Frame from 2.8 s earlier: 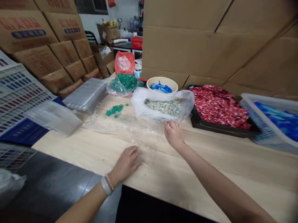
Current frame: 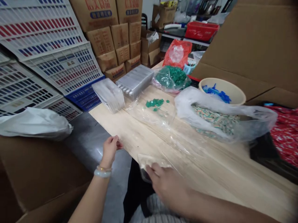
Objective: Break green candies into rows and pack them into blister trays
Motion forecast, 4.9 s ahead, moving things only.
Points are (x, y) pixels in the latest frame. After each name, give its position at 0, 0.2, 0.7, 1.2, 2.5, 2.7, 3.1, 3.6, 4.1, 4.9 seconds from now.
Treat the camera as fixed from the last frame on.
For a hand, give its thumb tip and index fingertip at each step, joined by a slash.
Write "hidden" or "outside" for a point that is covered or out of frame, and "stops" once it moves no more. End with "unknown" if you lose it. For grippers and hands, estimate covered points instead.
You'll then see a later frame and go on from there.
clear blister tray: (154, 167) (156, 164) (153, 156) (158, 151) stops
clear blister tray: (130, 138) (130, 139) (140, 131) stops
green square candy: (168, 101) (168, 101) (168, 101) (167, 102) (168, 102) (169, 103) (166, 112) (162, 120) (162, 128) (156, 146)
left hand: (119, 136)/(119, 139) (118, 137)/(120, 138) (110, 134)/(109, 134) (149, 103)/(150, 102) (170, 100)/(171, 97) (172, 98)/(171, 100) (168, 111)/(171, 109) (163, 120)/(165, 117) (164, 128)/(167, 126) (148, 151)/(150, 151)
right hand: (155, 177)/(146, 165) (140, 163)/(144, 152) (144, 156)/(145, 144) (168, 101)/(165, 101) (170, 100)/(170, 101) (171, 101)/(171, 103) (169, 110)/(168, 112) (167, 120)/(164, 120) (165, 129)/(163, 129) (156, 148)/(157, 148)

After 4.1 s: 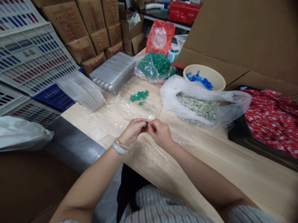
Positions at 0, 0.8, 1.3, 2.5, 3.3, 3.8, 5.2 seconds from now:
green square candy: (147, 125) (142, 143) (141, 145) stops
green square candy: hidden hidden hidden hidden (152, 87) (158, 124) (148, 136)
green square candy: hidden hidden hidden hidden (150, 94) (145, 123) hidden
green square candy: hidden hidden hidden hidden hidden (143, 115) (141, 126)
left hand: (149, 125)/(151, 122) (134, 151)/(137, 150) (135, 150)/(136, 151) (144, 91)/(144, 91) (152, 85)/(151, 86) (151, 107)/(150, 108) (142, 128)/(139, 123)
right hand: (149, 126)/(147, 126) (142, 146)/(144, 145) (140, 149)/(143, 145) (151, 90)/(149, 89) (153, 86)/(153, 83) (158, 128)/(156, 125) (146, 139)/(148, 134)

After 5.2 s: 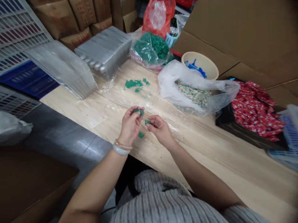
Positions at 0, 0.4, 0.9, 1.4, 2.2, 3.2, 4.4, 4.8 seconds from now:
green square candy: (147, 122) (154, 135) (155, 139) (148, 117) (141, 112) (145, 139) (166, 138) (156, 143)
green square candy: (141, 112) (133, 129) (143, 136) (139, 118) (132, 120) (133, 134) hidden (138, 133)
left hand: (142, 113)/(138, 109) (139, 126)/(139, 119) (156, 139)/(153, 138) (150, 120)/(148, 119) (140, 113)/(139, 113) (136, 141)/(137, 133) (153, 140)/(151, 138) (160, 148)/(160, 142)
right hand: (146, 125)/(148, 120) (155, 137)/(157, 133) (155, 135)/(157, 137) (152, 114)/(149, 114) (153, 97)/(151, 97) (144, 144)/(146, 142) (166, 139)/(164, 139) (157, 142)/(156, 135)

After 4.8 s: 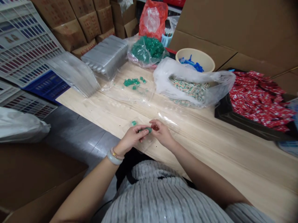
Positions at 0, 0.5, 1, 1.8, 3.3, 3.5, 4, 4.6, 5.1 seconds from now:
green square candy: (149, 130) (147, 136) stops
green square candy: hidden hidden (133, 133) (146, 129) (150, 142) stops
left hand: (150, 131)/(151, 128) (147, 139)/(147, 137) (136, 137)/(138, 129) (143, 129)/(145, 126) (142, 134)/(142, 131) stops
right hand: (149, 130)/(149, 124) (152, 137)/(148, 137) (144, 140)/(145, 136) (149, 130)/(147, 131) (144, 131)/(145, 132) (144, 132)/(143, 131) (146, 127)/(145, 128) (153, 137)/(151, 137) (149, 133)/(148, 132)

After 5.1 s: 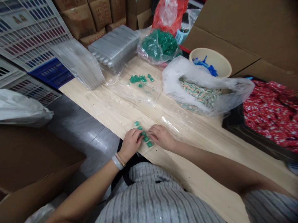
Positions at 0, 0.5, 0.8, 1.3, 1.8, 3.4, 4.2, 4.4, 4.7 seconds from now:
green square candy: hidden hidden hidden (148, 74) (150, 72) (130, 105) stops
left hand: (143, 137)/(143, 133) (137, 126)/(142, 124) (133, 81)/(138, 85) (137, 53)/(146, 62) (143, 69)/(145, 69) unknown
right hand: (150, 135)/(149, 134) (154, 96)/(154, 98) (149, 84)/(147, 82) (147, 75)/(144, 73) (151, 72)/(149, 71) (131, 104)/(128, 104) (130, 102)/(130, 102) (129, 101)/(132, 103) (128, 102)/(131, 104)

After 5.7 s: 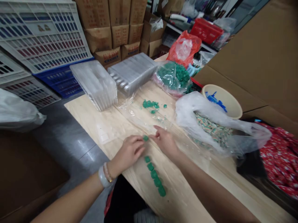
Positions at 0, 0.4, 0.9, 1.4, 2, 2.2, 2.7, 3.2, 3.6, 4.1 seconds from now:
green square candy: (165, 106) (167, 104) (172, 100) (170, 106) (170, 111) (155, 124) (138, 136) (142, 137) (143, 137) (145, 136)
green square candy: hidden hidden hidden (159, 97) (159, 95) (139, 117) (138, 129) (137, 139) (136, 134) (145, 128)
left hand: (144, 143)/(147, 142) (160, 102)/(159, 101) (172, 102)/(173, 101) (159, 98)/(160, 97) (159, 97)/(160, 94) (143, 116)/(145, 113) (136, 141)/(139, 138) (136, 142)/(138, 137) (136, 138)/(139, 131) (144, 132)/(148, 120)
right hand: (153, 131)/(154, 125) (168, 105)/(164, 103) (173, 101)/(172, 101) (171, 106)/(171, 105) (171, 111)/(172, 111) (156, 125)/(156, 123) (143, 138)/(137, 137) (142, 139)/(141, 134) (141, 138)/(138, 133) (146, 128)/(144, 128)

